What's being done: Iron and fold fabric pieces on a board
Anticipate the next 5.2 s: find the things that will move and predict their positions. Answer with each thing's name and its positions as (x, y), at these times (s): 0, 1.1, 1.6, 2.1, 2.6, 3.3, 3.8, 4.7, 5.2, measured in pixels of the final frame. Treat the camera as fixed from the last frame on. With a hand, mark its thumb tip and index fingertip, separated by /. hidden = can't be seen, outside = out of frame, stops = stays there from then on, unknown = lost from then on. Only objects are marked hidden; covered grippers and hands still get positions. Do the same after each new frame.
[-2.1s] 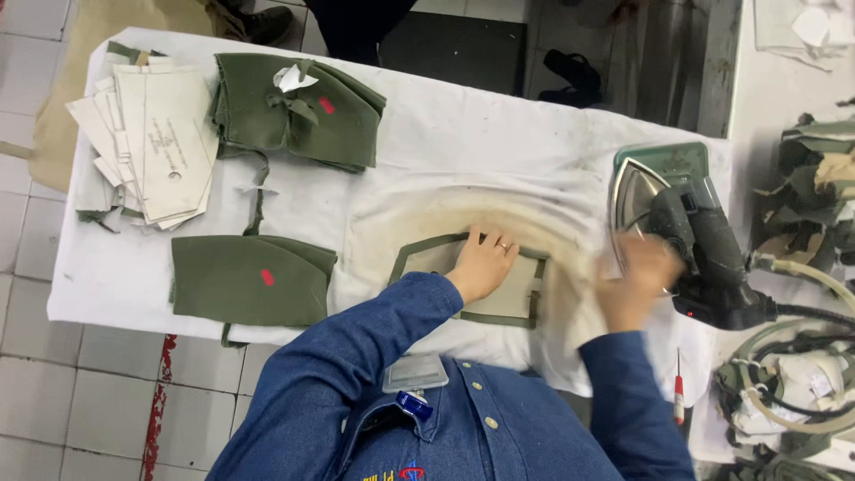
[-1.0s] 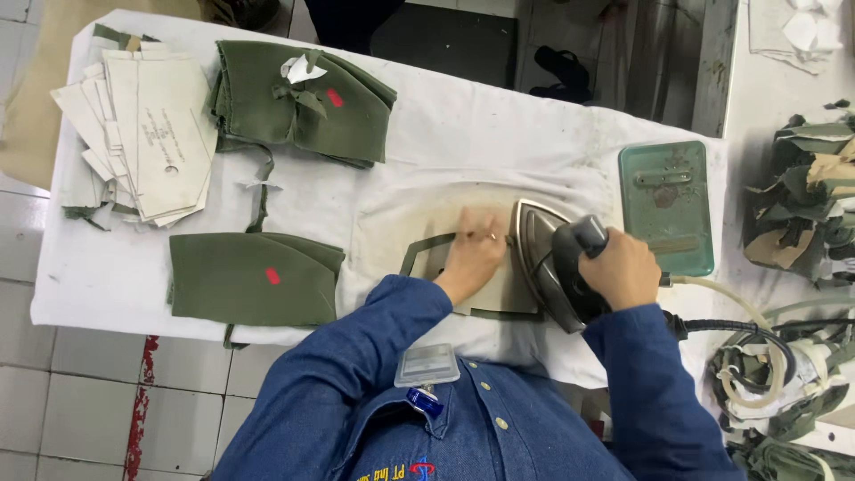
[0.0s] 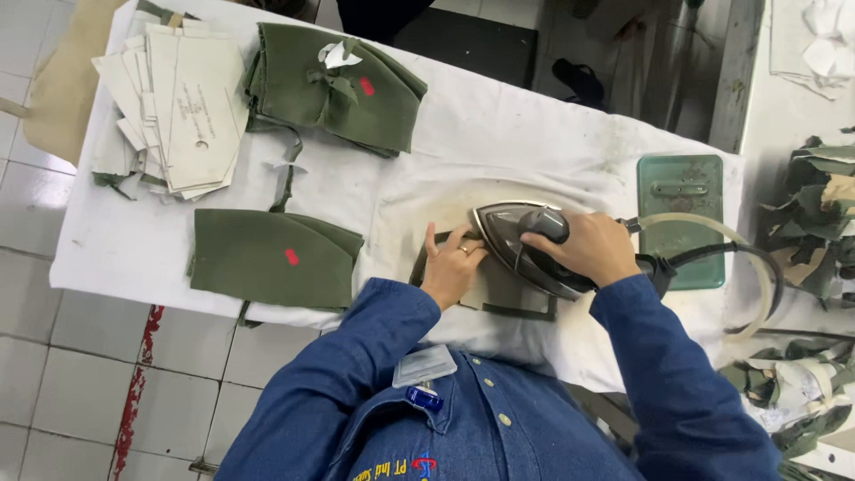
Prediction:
steam iron: (537, 247) (556, 258) (557, 265) (558, 267) (558, 266) (529, 245) (501, 244) (491, 256) (492, 252)
left hand: (475, 258)/(484, 254) (465, 295)/(466, 292) (465, 299)/(466, 287) (469, 300)/(462, 299) (481, 240)/(486, 218) (463, 245)/(468, 240) (444, 252)/(445, 237) (428, 243)/(421, 250) (440, 278)/(432, 266)
right hand: (523, 235)/(561, 225) (574, 256)/(587, 239) (577, 265)/(591, 242) (580, 266)/(592, 244) (580, 269)/(595, 248) (545, 240)/(558, 223) (515, 236)/(528, 211) (503, 249)/(511, 219) (499, 231)/(509, 215)

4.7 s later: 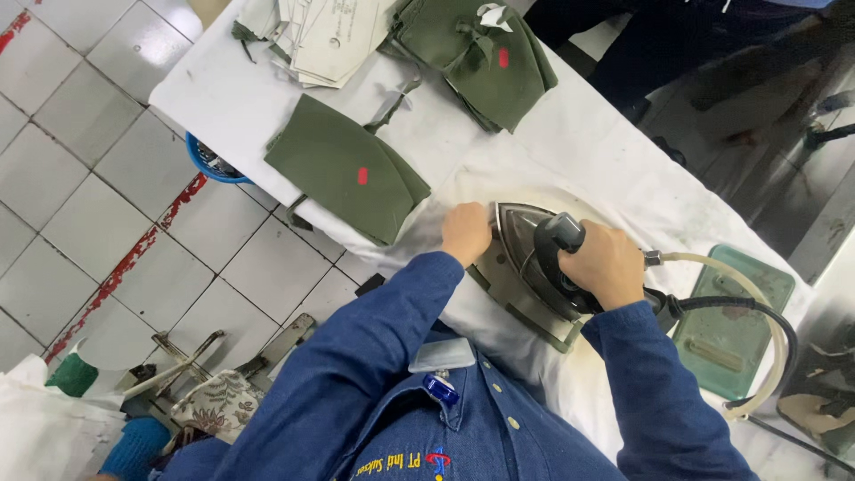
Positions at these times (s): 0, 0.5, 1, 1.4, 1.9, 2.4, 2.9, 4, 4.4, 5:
steam iron: (545, 258) (549, 253) (516, 252) (525, 258) (525, 259) (527, 259) (525, 257) (676, 360) (730, 337) (710, 325)
single green fabric piece: (514, 287) (523, 296) (518, 294) (528, 302) (528, 302) (528, 302) (528, 302) (528, 302) (528, 302) (530, 273)
beige cardboard template: (514, 290) (527, 301) (531, 302) (538, 303) (538, 303) (538, 303) (538, 303) (538, 303) (538, 303) (538, 283)
left hand: (486, 224)/(477, 228) (485, 259)/(484, 244) (458, 285)/(469, 271) (386, 227)/(399, 223) (373, 225)/(385, 221) (372, 229)/(385, 226) (375, 235)/(386, 232) (483, 239)/(497, 232) (488, 253)/(486, 218) (472, 285)/(464, 218)
right hand: (562, 254)/(579, 234) (566, 237)/(580, 229) (487, 253)/(527, 240) (525, 264)/(523, 248) (528, 262)/(527, 259) (528, 260)/(529, 250) (521, 254)/(527, 244) (725, 360)/(744, 371) (774, 332)/(812, 343) (489, 236)/(493, 222)

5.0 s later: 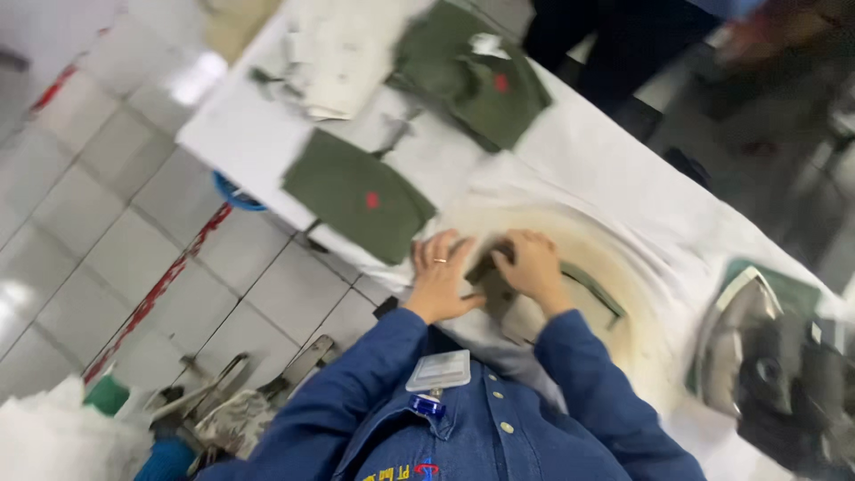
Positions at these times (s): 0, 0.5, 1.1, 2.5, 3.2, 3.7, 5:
single green fabric piece: (541, 294) (486, 200) (349, 196) (379, 210) hidden hidden hidden
stack of green fabric pieces: (358, 195) (358, 195) (358, 195) (380, 207) (364, 197) (359, 196) (478, 227)
green fabric tie strip: (393, 138) (393, 138) (393, 138) (393, 138) (397, 134) (401, 152) (542, 222)
left hand: (482, 306)/(473, 241) (475, 316)/(486, 288) (287, 166)/(290, 151) (355, 148)/(366, 148) (329, 215)/(311, 226) (329, 207)/(324, 221) (403, 220)/(396, 227)
right hand: (498, 258)/(503, 244) (496, 170)/(493, 159) (405, 241)/(413, 234) (410, 252)/(416, 265) (422, 133)/(416, 116) (390, 195)/(424, 165) (600, 239)/(610, 243)

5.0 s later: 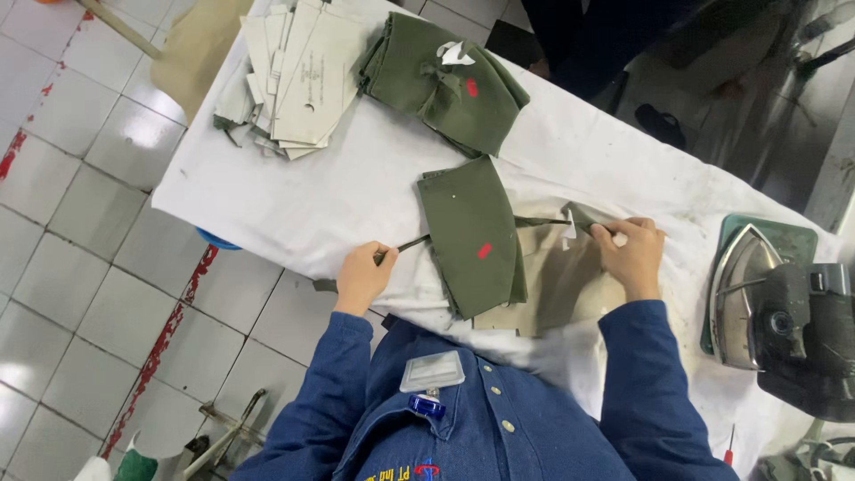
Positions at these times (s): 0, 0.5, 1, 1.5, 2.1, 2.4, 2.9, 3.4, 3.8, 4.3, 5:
stack of green fabric pieces: (472, 238) (465, 217) (478, 237) (478, 238) (470, 237) stops
green fabric tie strip: (534, 222) (486, 257) (515, 274) (498, 260) (472, 247) (473, 242) (479, 239) (460, 237) (463, 235) (488, 228) (488, 219)
left hand: (396, 251)/(391, 257) (484, 286)/(483, 280) (511, 270)/(524, 264) (524, 235)/(519, 231) (481, 246)/(459, 252) (466, 221)/(454, 247) (430, 205)/(438, 220) (418, 223)/(407, 252) (458, 230)/(452, 247) (464, 229)/(480, 220) (473, 234)/(476, 228)
right hand: (594, 226)/(604, 227) (479, 280)/(472, 248) (506, 299)/(501, 286) (489, 304)/(478, 289) (499, 234)/(487, 211) (492, 257)/(490, 215) (530, 245)/(531, 248) (500, 212)/(493, 222) (461, 247)/(471, 223) (481, 222)/(470, 228) (493, 217)/(495, 223)

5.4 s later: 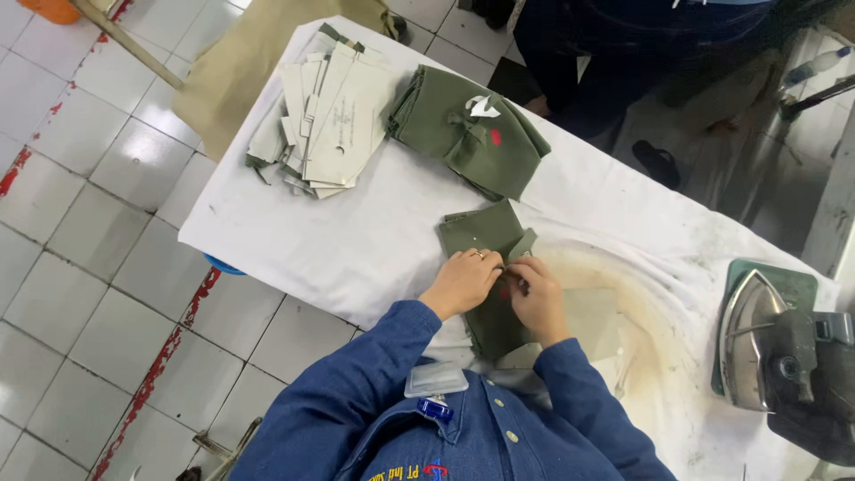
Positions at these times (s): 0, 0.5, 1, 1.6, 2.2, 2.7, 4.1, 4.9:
stack of green fabric pieces: (492, 279) (494, 279) (497, 282) (509, 292) (500, 302) (505, 280) (475, 124) (475, 124)
green fabric tie strip: (513, 261) (509, 257) (469, 114) stops
pile of white pattern cards: (334, 118) (334, 118) (334, 118) (334, 118) (334, 118) (334, 118) (334, 99) (342, 89)
tied bundle of cards and fabric: hidden hidden hidden hidden hidden hidden (280, 124) (236, 111)
left hand: (498, 272)/(497, 269) (495, 249)/(492, 256) (523, 250)/(538, 238) (505, 227)/(503, 233) (444, 276)/(426, 257) (439, 270)/(430, 272) (313, 136)/(309, 138) (269, 173)/(215, 139)
right hand: (511, 277)/(507, 269) (514, 272)/(512, 268) (524, 336)/(556, 323) (528, 331)/(554, 312) (554, 305)/(568, 279) (567, 280)/(575, 262) (306, 181)/(326, 108) (336, 158)/(329, 102)

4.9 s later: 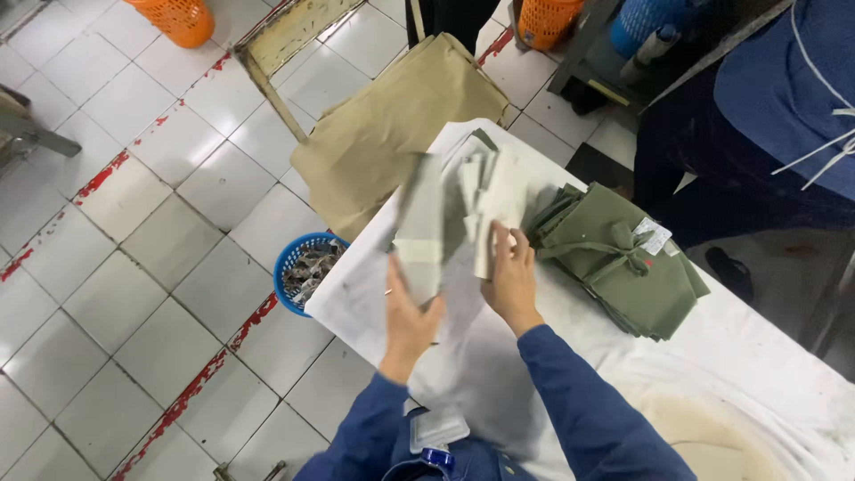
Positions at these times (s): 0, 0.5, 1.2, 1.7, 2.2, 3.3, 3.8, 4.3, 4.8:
pile of white pattern cards: (497, 203) (483, 219) stops
tied bundle of cards and fabric: (421, 230) (562, 318) outside outside outside (708, 474) (698, 471) (699, 476) outside
left hand: (441, 295)/(393, 251) (543, 396)/(524, 336) outside outside/(691, 473) outside (692, 477)/(698, 460) (672, 465)/(685, 453) (691, 468)/(692, 462) outside
right hand: (488, 276)/(496, 225) (564, 389)/(585, 343) outside outside outside (705, 465)/(702, 457) (684, 450)/(692, 451) (708, 469)/(712, 464) (692, 476)/(702, 474)

